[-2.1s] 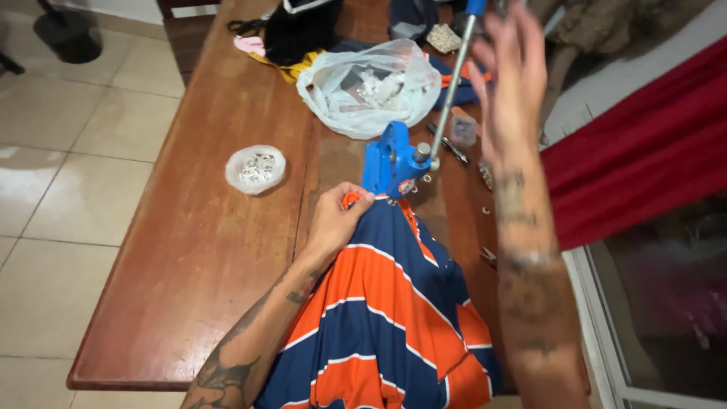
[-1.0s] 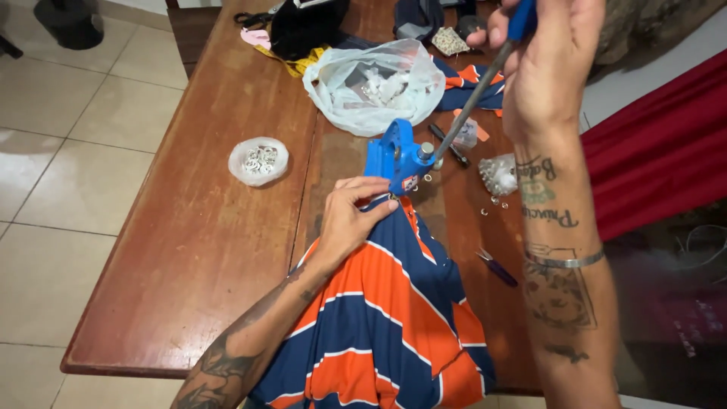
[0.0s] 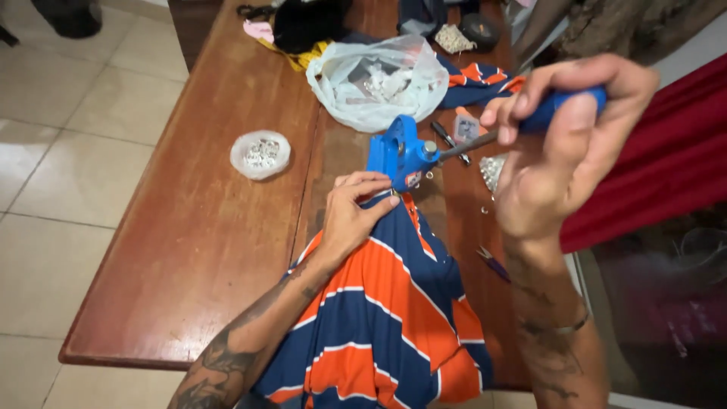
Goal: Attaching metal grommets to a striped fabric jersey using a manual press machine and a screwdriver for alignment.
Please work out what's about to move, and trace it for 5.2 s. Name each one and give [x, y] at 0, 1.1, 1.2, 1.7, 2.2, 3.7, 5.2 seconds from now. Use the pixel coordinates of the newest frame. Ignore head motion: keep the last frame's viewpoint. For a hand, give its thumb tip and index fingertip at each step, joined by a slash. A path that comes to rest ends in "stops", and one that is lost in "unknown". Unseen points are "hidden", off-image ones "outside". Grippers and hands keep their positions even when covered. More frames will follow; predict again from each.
steel press lever with blue grip: [509, 132] [493, 78] [493, 78] [483, 172] [467, 197] [443, 230] [461, 73]
left hand: [397, 198]/[393, 184] [402, 197]/[395, 189] [402, 197]/[395, 188] [401, 196]/[394, 188] [402, 199]/[394, 188] [400, 198]/[392, 189] [368, 209]/[351, 196]
right hand: [581, 96]/[574, 81] outside outside [537, 195]/[541, 177] [527, 247]/[488, 251] [454, 328]/[437, 316] [412, 197]/[409, 185]

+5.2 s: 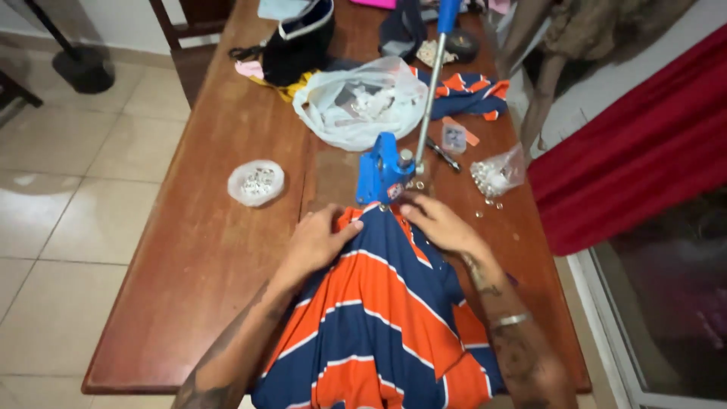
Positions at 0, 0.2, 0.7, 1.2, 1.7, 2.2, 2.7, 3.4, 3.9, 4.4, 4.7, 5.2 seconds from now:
orange and navy striped jersey: [377, 312] [375, 312] [374, 359] [373, 370] [373, 366] [374, 358] [374, 355] [373, 354] [379, 369] [384, 360] [392, 354] [386, 353]
small silver grommet: [478, 214] [478, 214] [478, 214] [478, 214] [478, 214] [478, 214] [478, 214] [478, 214] [478, 214] [478, 214] [478, 214] [463, 204]
left hand: [361, 223]/[346, 211] [353, 214]/[348, 207] [344, 309]/[341, 307] [337, 353]/[337, 350] [330, 364]/[329, 371] [326, 333]/[329, 354] [346, 350]/[337, 359] [321, 387]/[329, 371] [337, 341]/[313, 348] [343, 281]/[328, 275] [342, 283]/[330, 278] [344, 285]/[333, 280]
right hand: [401, 206]/[399, 196] [409, 203]/[402, 201] [438, 304]/[433, 306] [430, 346]/[420, 358] [449, 349]/[437, 362] [443, 333]/[432, 338] [446, 323]/[437, 328] [451, 352]/[444, 350] [461, 344]/[471, 322] [446, 270]/[454, 257] [492, 222]/[497, 211] [464, 204]/[464, 200]

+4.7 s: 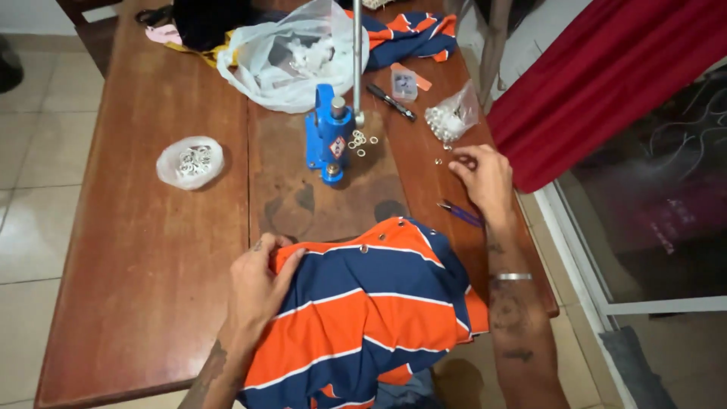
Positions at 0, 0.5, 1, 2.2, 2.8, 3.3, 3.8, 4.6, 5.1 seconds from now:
orange and navy striped jersey: [363, 312] [358, 313] [345, 316] [334, 277] stops
small silver grommet: [438, 161] [417, 151] [334, 172] hidden hidden hidden hidden hidden hidden
thin metal washer ring: hidden hidden hidden hidden hidden hidden [384, 142] [332, 166] [332, 166]
left hand: [302, 252]/[289, 249] [305, 254]/[293, 251] [305, 254]/[293, 252] [297, 163]/[301, 173] [296, 170]/[294, 176] [324, 172]/[325, 156] [295, 167]/[306, 150] [320, 177]/[328, 159] [322, 176]/[329, 158]
right hand: [450, 166]/[454, 153] [418, 152]/[418, 147] [335, 170]/[344, 169] [342, 156]/[345, 151] [343, 161]/[347, 154] [366, 146]/[371, 137] [388, 139]/[393, 132] [336, 170]/[334, 170] [336, 170]/[343, 166]

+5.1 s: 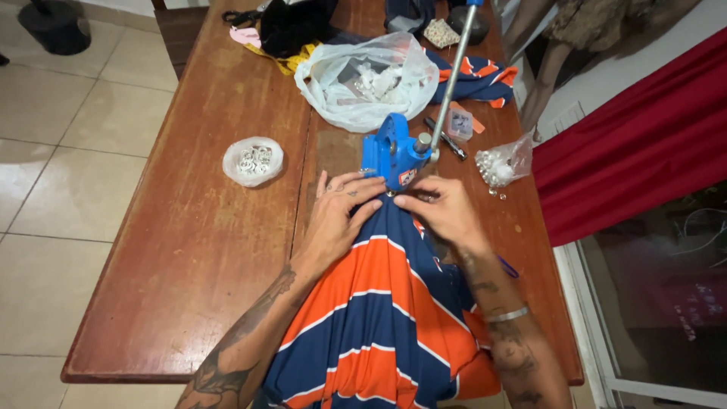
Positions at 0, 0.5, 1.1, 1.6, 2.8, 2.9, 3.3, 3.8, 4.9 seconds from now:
orange and navy striped jersey: [375, 307] [381, 310] [382, 316] [370, 309] [368, 312] [369, 313] [383, 315] [384, 311] [386, 361]
steel press lever with blue grip: [457, 66] [459, 63] [467, 193] [441, 230] [435, 256] [437, 257] [511, 134] [443, 133] [443, 133]
left hand: [380, 202]/[390, 186] [383, 204]/[388, 187] [391, 203]/[389, 189] [391, 200]/[389, 188] [389, 202]/[386, 192] [390, 202]/[387, 192] [392, 204]/[389, 195] [372, 197]/[364, 183] [344, 339]/[335, 341]
right hand: [395, 199]/[402, 196] outside [522, 200]/[491, 226] [457, 275]/[460, 308] [416, 343]/[418, 336] [416, 341]/[421, 335] [563, 49]/[533, 78] [443, 146]/[435, 159] [442, 323]/[424, 337]

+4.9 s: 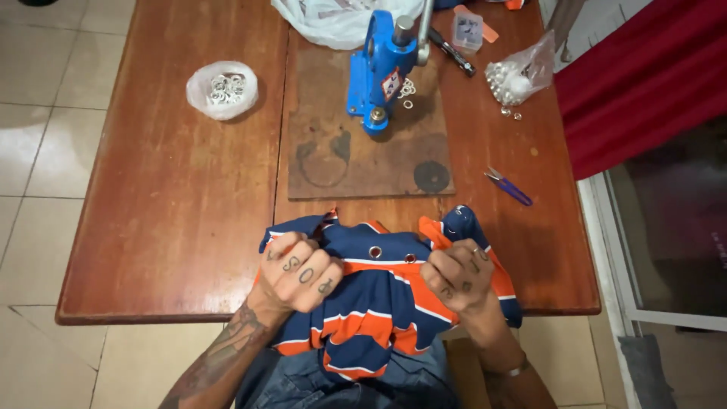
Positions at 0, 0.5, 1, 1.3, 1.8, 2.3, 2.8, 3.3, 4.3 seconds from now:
orange and navy striped jersey: [381, 293] [382, 288] [384, 289] [383, 287] [384, 286] [382, 285] [390, 318] [430, 357] [409, 261]
left hand: [327, 269]/[324, 274] [344, 252]/[346, 260] [339, 252]/[338, 269] [339, 252]/[339, 265] [339, 256]/[339, 270] [343, 247]/[324, 255] [256, 256]/[258, 242] [330, 322]/[303, 319] [300, 265]/[296, 248]
right hand: [443, 254]/[424, 269] [453, 255]/[445, 270] [478, 263]/[473, 246] [486, 254]/[494, 290] [479, 279]/[468, 285] [458, 240]/[466, 255] [517, 261]/[509, 246] [605, 158]/[595, 157] [517, 116]/[519, 107]

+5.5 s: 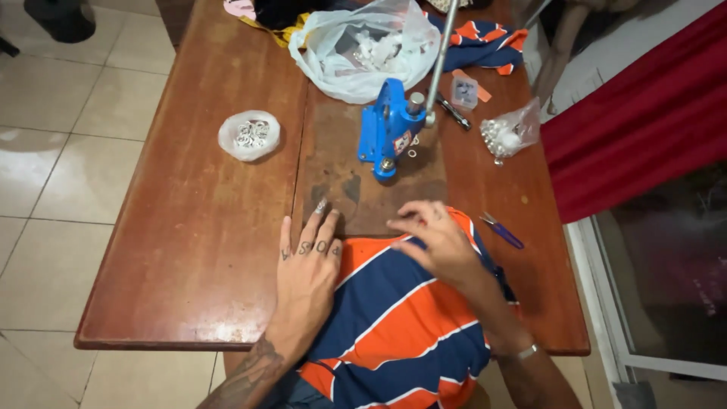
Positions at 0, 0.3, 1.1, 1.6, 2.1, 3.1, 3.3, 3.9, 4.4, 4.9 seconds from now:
orange and navy striped jersey: [398, 318] [399, 322] [372, 276] [370, 273] [374, 280] [387, 272] [385, 274] [374, 276] [377, 278] [384, 278]
thin metal washer ring: hidden hidden hidden hidden hidden hidden [439, 178] [386, 162] [382, 166] [385, 168]
left hand: [331, 257]/[336, 239] [342, 232]/[342, 228] [345, 159]/[344, 170] [346, 157]/[342, 169] [344, 178]/[341, 145] [356, 159]/[365, 143] [354, 158]/[361, 143] [380, 174]/[382, 154] stops
right hand: [396, 241]/[392, 222] [400, 240]/[400, 233] [389, 161]/[391, 155] [385, 155]/[387, 153] [393, 162]/[401, 152] [438, 177]/[445, 165] [441, 179]/[447, 169] [394, 163]/[398, 162] [378, 171]/[387, 166] [393, 176]/[404, 147]

